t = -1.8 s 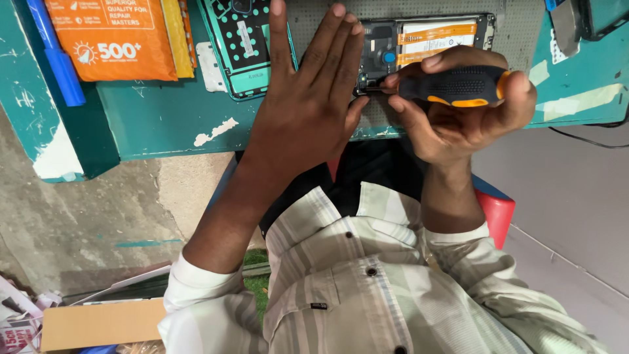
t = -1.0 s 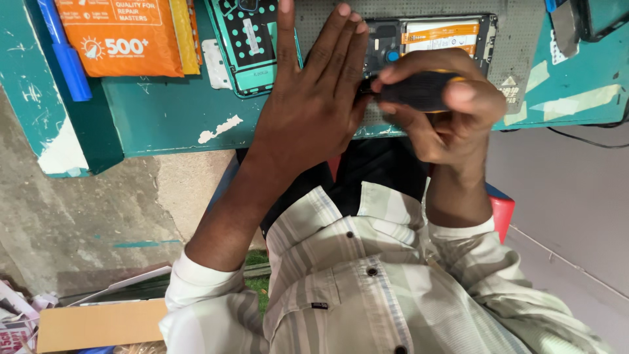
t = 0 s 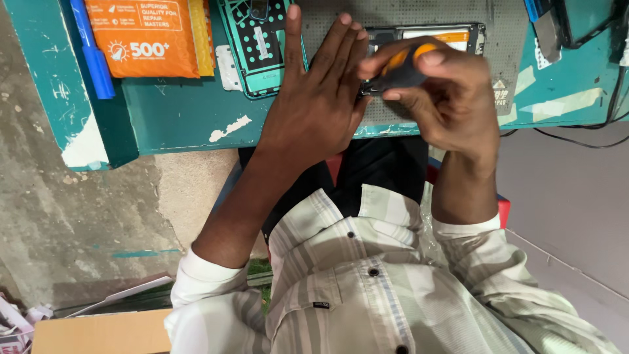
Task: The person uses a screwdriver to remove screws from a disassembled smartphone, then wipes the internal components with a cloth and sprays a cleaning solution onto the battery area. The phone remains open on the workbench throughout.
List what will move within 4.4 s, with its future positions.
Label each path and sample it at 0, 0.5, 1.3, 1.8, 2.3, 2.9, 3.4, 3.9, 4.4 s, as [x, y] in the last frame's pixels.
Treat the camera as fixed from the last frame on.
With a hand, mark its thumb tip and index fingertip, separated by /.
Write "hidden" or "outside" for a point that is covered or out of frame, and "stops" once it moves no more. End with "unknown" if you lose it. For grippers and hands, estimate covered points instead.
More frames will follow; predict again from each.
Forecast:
black and orange screwdriver: [405, 69] [413, 83] [396, 108] [393, 114] [401, 110] [397, 108] [397, 83] [399, 96] [396, 87]
opened smartphone with exposed battery: [423, 41] [416, 61] [400, 80] [402, 80] [399, 84] [400, 80] [396, 81] stops
left hand: [365, 101]/[357, 42] [365, 107]/[351, 49] [356, 126]/[342, 68] [350, 129]/[334, 77] [355, 132]/[339, 73] [354, 130]/[339, 73] [326, 112]/[333, 102] [326, 113]/[332, 108] [330, 113]/[336, 102]
right hand: [384, 96]/[416, 57] [380, 119]/[437, 68] [360, 136]/[429, 98] [364, 134]/[410, 97] [358, 138]/[430, 97] [362, 133]/[430, 90] [358, 114]/[436, 65] [369, 120]/[422, 72] [365, 115]/[421, 65]

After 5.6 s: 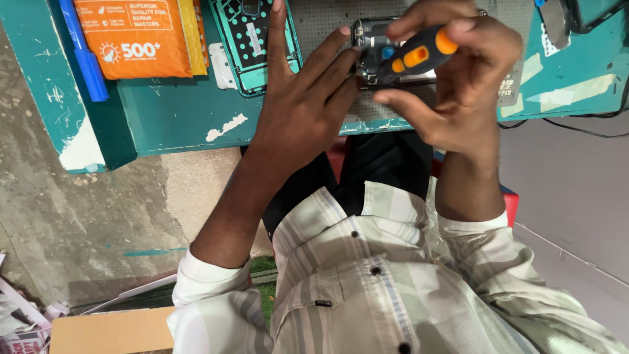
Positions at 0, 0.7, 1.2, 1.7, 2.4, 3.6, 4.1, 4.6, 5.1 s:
black and orange screwdriver: [418, 54] [418, 63] [536, 55] [535, 62] [539, 58] [464, 18] [480, 17] outside [501, 63]
opened smartphone with exposed battery: [413, 51] [417, 49] [429, 48] [440, 46] [440, 46] [426, 22] [427, 29] [432, 38] [431, 41]
left hand: [347, 86]/[348, 84] [352, 91]/[350, 95] [354, 86]/[359, 88] [366, 71]/[404, 49] [260, 43]/[274, 32] [377, 91]/outside [378, 94]/outside [387, 85]/outside [389, 80]/[370, 28]
right hand: [378, 95]/[454, 29] [382, 93]/[450, 47] [475, 81]/[622, 45] [474, 91]/[610, 55] [481, 83]/[618, 41] [403, 48]/outside [417, 43]/outside [472, 21]/outside [445, 62]/[483, 18]

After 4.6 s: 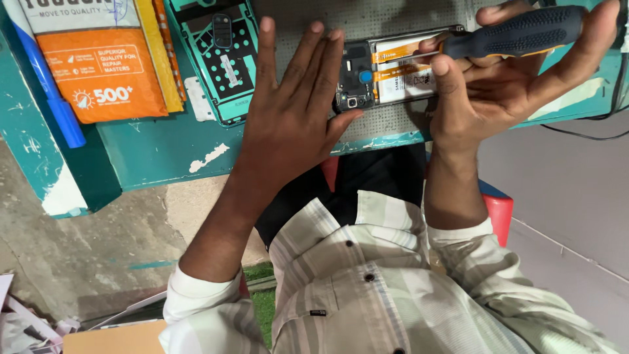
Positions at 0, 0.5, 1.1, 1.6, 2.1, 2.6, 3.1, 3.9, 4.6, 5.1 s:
black and orange screwdriver: [506, 35] [465, 97] [428, 141] [403, 167] [505, 95] [526, 97] [518, 96] [530, 94] stops
opened smartphone with exposed battery: [401, 69] [402, 70] [394, 66] [392, 68] [406, 69] [419, 74] [417, 73] [434, 66] [428, 66] [429, 67]
small blue fingerprint sensor: [366, 76] [366, 76] [366, 76] [366, 76] [366, 76] [366, 76] [366, 76] [366, 76] [377, 75] [324, 56]
left hand: [359, 119]/[330, 44] [360, 114]/[337, 66] [347, 118]/[332, 66] [347, 119]/[328, 68] [348, 109]/[359, 86] [374, 119]/[378, 98] [374, 116]/[378, 91] [388, 96]/[393, 71] [390, 85]/[388, 72] [333, 68]/[323, 51]
right hand: [437, 55]/[598, 40] [413, 96]/[446, 54] [405, 144]/[371, 105] [394, 165]/[363, 111] [477, 81]/[488, 43] [504, 88]/[513, 36] [497, 89]/[503, 38] [499, 85]/[510, 41] stops

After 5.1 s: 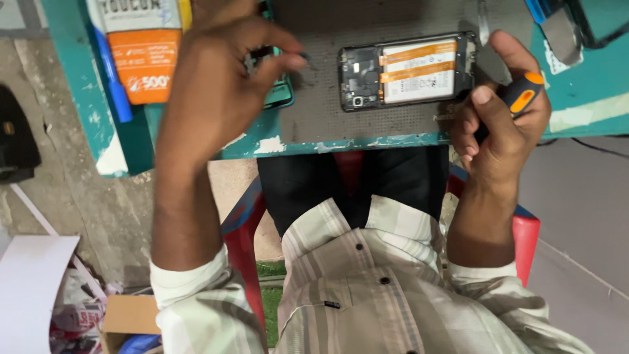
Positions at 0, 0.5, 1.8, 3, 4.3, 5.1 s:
black and orange screwdriver: [514, 100] [515, 100] [515, 103] [516, 109] [416, 90] [318, 68]
small blue fingerprint sensor: [305, 58] hidden [259, 34] [259, 34] hidden hidden
black plastic motherboard cover: [361, 77] [361, 77] [361, 77] [362, 77] [248, 57] [255, 59]
left hand: [295, 66]/[285, 51] [237, 35]/[243, 45] [363, 122]/[361, 38] [360, 121]/[353, 99] [215, 72]/[215, 52] [213, 71]/[204, 45]
right hand: [478, 91]/[496, 48] [482, 89]/[499, 47] [478, 91]/[498, 47] [478, 98]/[498, 52] [419, 110]/[401, 70] [281, 62]/[320, 34]

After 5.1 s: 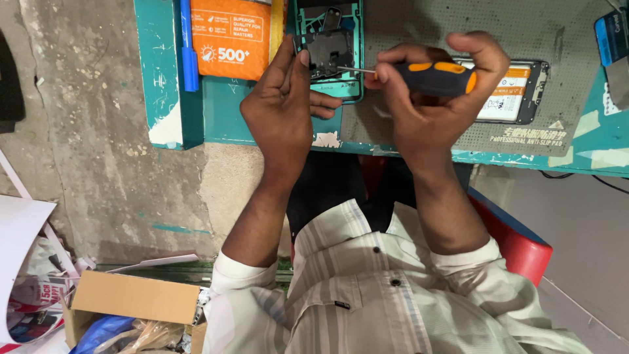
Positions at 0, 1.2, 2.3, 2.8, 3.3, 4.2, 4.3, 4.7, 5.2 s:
black and orange screwdriver: [428, 78] [434, 87] [626, 151] [626, 150] [615, 142] [593, 129] [593, 128] [589, 126] [618, 146]
black plastic motherboard cover: [329, 54] [330, 52] [442, 46] [413, 19] stops
left hand: [305, 61]/[292, 32] [307, 61]/[293, 33] [435, 69]/[463, 54] [388, 87]/[410, 72] [383, 163]/[388, 145] [384, 178]/[374, 157] [384, 177]/[374, 157] [366, 200]/[348, 202] [384, 183]/[396, 180]
right hand: [384, 65]/[447, 47] [395, 67]/[457, 56] [622, 127]/outside [622, 127]/outside [624, 126]/[608, 123] [621, 127]/[597, 121] [622, 128]/[601, 121] [616, 136]/[590, 122] [589, 121]/outside

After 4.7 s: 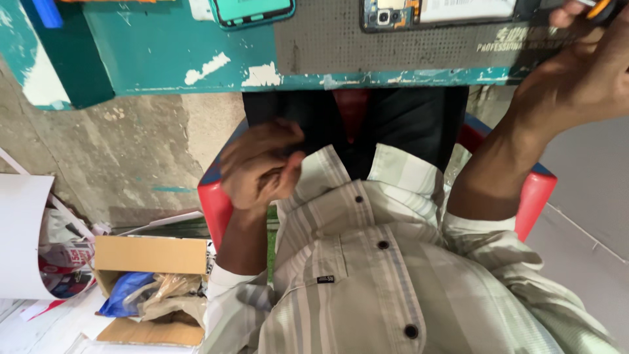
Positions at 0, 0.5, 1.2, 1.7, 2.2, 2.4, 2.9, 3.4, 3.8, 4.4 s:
black and orange screwdriver: [599, 8] outside outside outside outside outside outside hidden hidden hidden
opened smartphone with exposed battery: [447, 10] [447, 10] outside outside outside outside outside outside outside outside
left hand: [306, 143]/[286, 148] [331, 120]/[342, 114] [367, 24]/outside outside [355, 7]/outside [351, 5]/outside [351, 3]/outside [348, 7]/outside [344, 11]/outside [345, 17]/outside
right hand: outside outside outside [418, 38]/outside [401, 41]/outside outside outside outside outside outside

